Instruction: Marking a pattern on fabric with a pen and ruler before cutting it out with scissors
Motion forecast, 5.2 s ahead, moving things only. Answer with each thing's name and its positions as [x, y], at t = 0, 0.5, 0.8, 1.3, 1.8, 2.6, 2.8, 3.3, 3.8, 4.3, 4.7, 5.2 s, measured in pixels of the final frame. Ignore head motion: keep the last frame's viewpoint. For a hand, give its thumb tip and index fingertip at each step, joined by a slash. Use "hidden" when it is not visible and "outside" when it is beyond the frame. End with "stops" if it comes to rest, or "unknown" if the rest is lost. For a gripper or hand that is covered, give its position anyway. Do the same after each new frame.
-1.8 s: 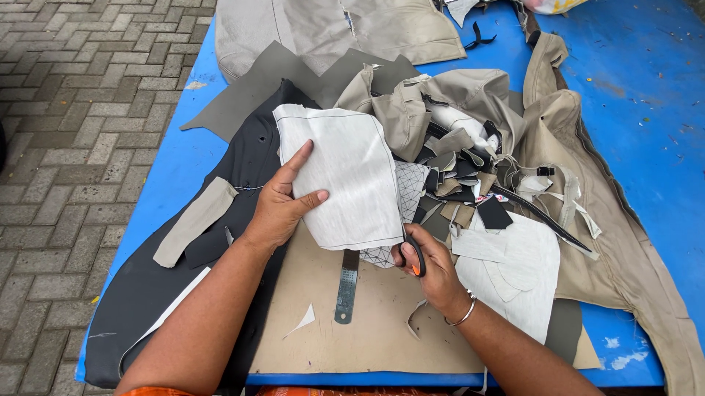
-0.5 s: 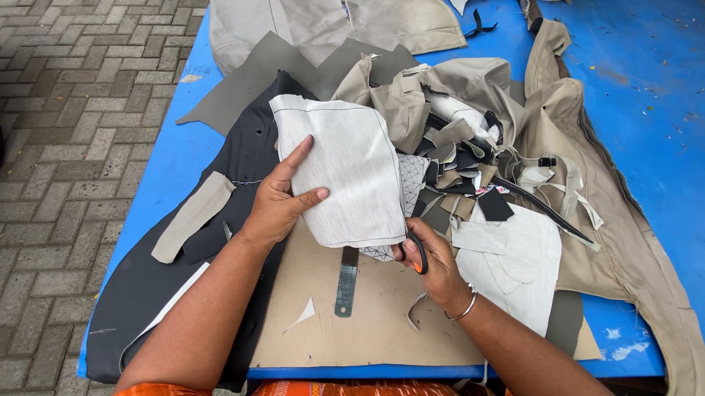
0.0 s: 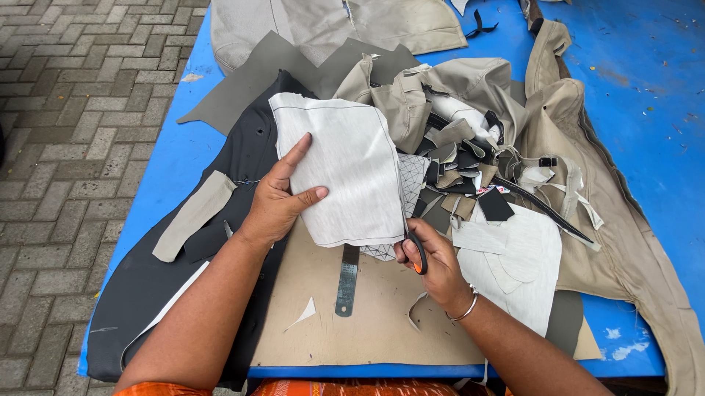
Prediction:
white fabric piece with drawn outline: [344, 171] [345, 171] [347, 176] [350, 178] [350, 180] [354, 180] [352, 187] [355, 185] [356, 189] [359, 192] [363, 198] [366, 204]
black and orange scissors: [410, 236] [409, 234] [412, 234] [412, 232] [411, 232] [414, 241] [407, 236] [417, 232] [417, 232] [419, 232] [420, 232] [423, 228]
left hand: [323, 190]/[304, 135] [323, 192]/[305, 137] [329, 197]/[312, 141] [330, 201]/[316, 145] [331, 202]/[316, 145] [328, 213]/[319, 162] [330, 191]/[322, 157] [335, 197]/[324, 158] [338, 201]/[328, 158] [341, 205]/[335, 164] [342, 209]/[339, 168] [345, 217]/[346, 174]
right hand: [409, 241]/[392, 230] [408, 239]/[394, 228] [410, 236]/[397, 226] [412, 233]/[398, 226] [410, 235]/[399, 227] [408, 245]/[401, 231] [403, 239]/[393, 231] [415, 237]/[400, 228] [414, 236]/[400, 225] [417, 239]/[402, 227] [422, 240]/[408, 227] [424, 238]/[409, 225]

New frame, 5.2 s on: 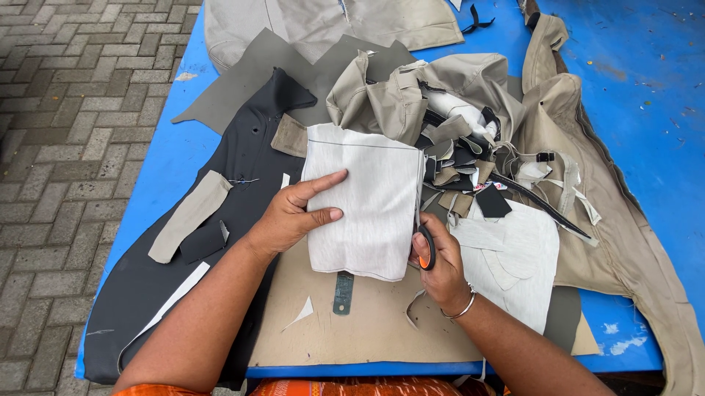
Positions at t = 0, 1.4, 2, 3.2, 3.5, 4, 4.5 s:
white fabric piece with drawn outline: [362, 202] [369, 211] [368, 216] [329, 278] [353, 209] [329, 169] [321, 183]
black and orange scissors: [420, 225] [427, 218] [425, 219] [392, 217] [427, 199] [403, 207] [380, 228]
left hand: [342, 215]/[342, 172] [347, 230]/[355, 190] [343, 229]/[352, 189] [341, 227]/[358, 191] [351, 203]/[375, 206] [348, 186]/[353, 190] [360, 197]/[355, 189]
right hand: [421, 235]/[406, 223] [425, 228]/[414, 216] [421, 227]/[410, 216] [384, 238]/[381, 214] [412, 205]/[415, 194] [393, 223]/[390, 205] [383, 236]/[367, 228]

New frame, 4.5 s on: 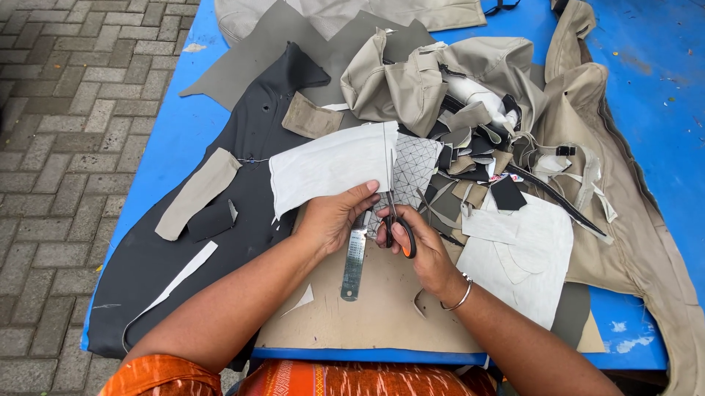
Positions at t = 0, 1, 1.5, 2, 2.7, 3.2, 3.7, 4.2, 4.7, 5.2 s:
white fabric piece with drawn outline: [334, 166] [327, 170] [339, 159] [339, 158] [335, 159] [333, 158] [335, 162] [338, 162] [345, 165] [350, 169]
left hand: [375, 183]/[368, 174] [381, 182]/[375, 187] [394, 188]/[383, 176] [390, 190]/[381, 181] [384, 189]/[378, 183] [381, 186]/[374, 177] [382, 188]/[376, 176] [388, 195]/[382, 182] [391, 198]/[378, 182] [398, 204]/[384, 182]
right hand: [397, 224]/[380, 215] [391, 214]/[378, 213] [395, 216]/[381, 211] [396, 217]/[381, 212] [393, 220]/[380, 216] [391, 222]/[379, 217] [393, 222]/[382, 217] [396, 221]/[386, 216] [400, 217]/[390, 212] [404, 215]/[394, 208]

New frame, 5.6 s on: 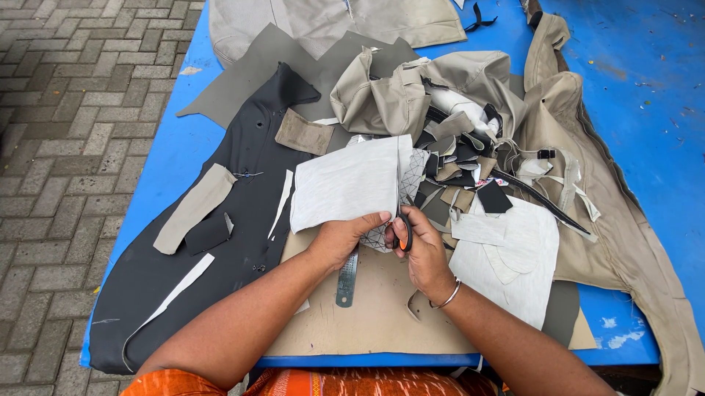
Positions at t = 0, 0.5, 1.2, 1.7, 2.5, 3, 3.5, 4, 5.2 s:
white fabric piece with drawn outline: [348, 183] [354, 187] [363, 195] [367, 198] [373, 195] [360, 203] [346, 224] [345, 223] [338, 222]
black and orange scissors: [400, 213] [404, 212] [413, 208] [418, 208] [429, 195] [416, 204] [401, 209] [397, 216] [396, 216]
left hand: [399, 220]/[383, 199] [406, 223]/[387, 205] [411, 230]/[392, 210] [410, 234]/[392, 212] [395, 317]/[394, 285] [387, 161]/[380, 161] [368, 177]/[366, 170] [356, 171]/[350, 166] [360, 175]/[349, 162]
right hand: [398, 219]/[390, 213] [399, 216]/[393, 211] [410, 211]/[404, 205] [417, 211]/[409, 204] [424, 203]/[417, 194] [422, 220]/[405, 204] [407, 221]/[396, 208] [398, 227]/[388, 214] [396, 226]/[387, 212]

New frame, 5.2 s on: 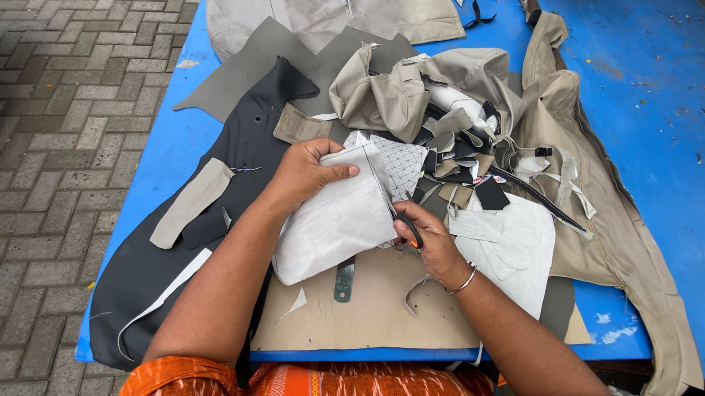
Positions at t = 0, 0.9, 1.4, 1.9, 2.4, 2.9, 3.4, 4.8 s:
white fabric piece with drawn outline: [336, 217] [337, 218] [337, 220] [338, 225] [338, 230] [336, 236] [336, 249] [382, 194]
black and orange scissors: [394, 211] [393, 211] [394, 213] [394, 214] [394, 214] [394, 213] [410, 201] [448, 177]
left hand: [358, 170]/[348, 157] [360, 174]/[351, 158] [362, 176]/[354, 161] [366, 184]/[360, 169] [374, 193]/[369, 178] [374, 202]/[369, 186] [382, 226]/[382, 200] [387, 206]/[384, 175]
right hand: [394, 221]/[385, 207] [392, 219]/[386, 207] [392, 221]/[387, 208] [390, 221]/[385, 207] [392, 221]/[385, 209] [391, 221]/[386, 210] [399, 215]/[400, 188] [439, 190]/[434, 172]

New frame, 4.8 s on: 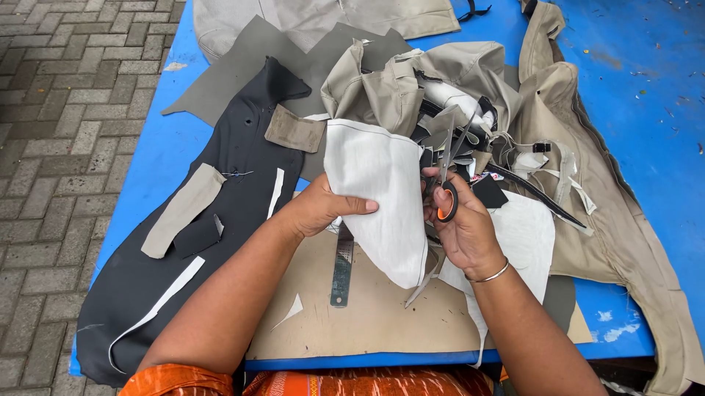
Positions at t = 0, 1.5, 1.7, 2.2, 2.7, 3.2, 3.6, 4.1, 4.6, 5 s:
white fabric piece with drawn outline: [377, 196] [307, 116] [322, 122] [326, 126] [325, 125] [320, 121] [333, 133] [330, 130] [340, 137] [336, 136]
black and orange scissors: [444, 176] [405, 204] [397, 213] [409, 205] [411, 205] [407, 206] [412, 206] stops
left hand: [381, 208]/[378, 176] [304, 128]/[290, 119] [316, 132]/[302, 123] [323, 136]/[308, 127] [322, 133]/[307, 128] [320, 132]/[304, 126] [330, 143]/[316, 134] [328, 142]/[314, 134] [334, 152]/[321, 144] [332, 150]/[319, 139]
right hand: [434, 190]/[429, 171] [412, 218]/[391, 203] [409, 224]/[380, 211] [417, 217]/[394, 203] [416, 215]/[397, 202] [409, 219]/[396, 202] [415, 216]/[397, 202] stops

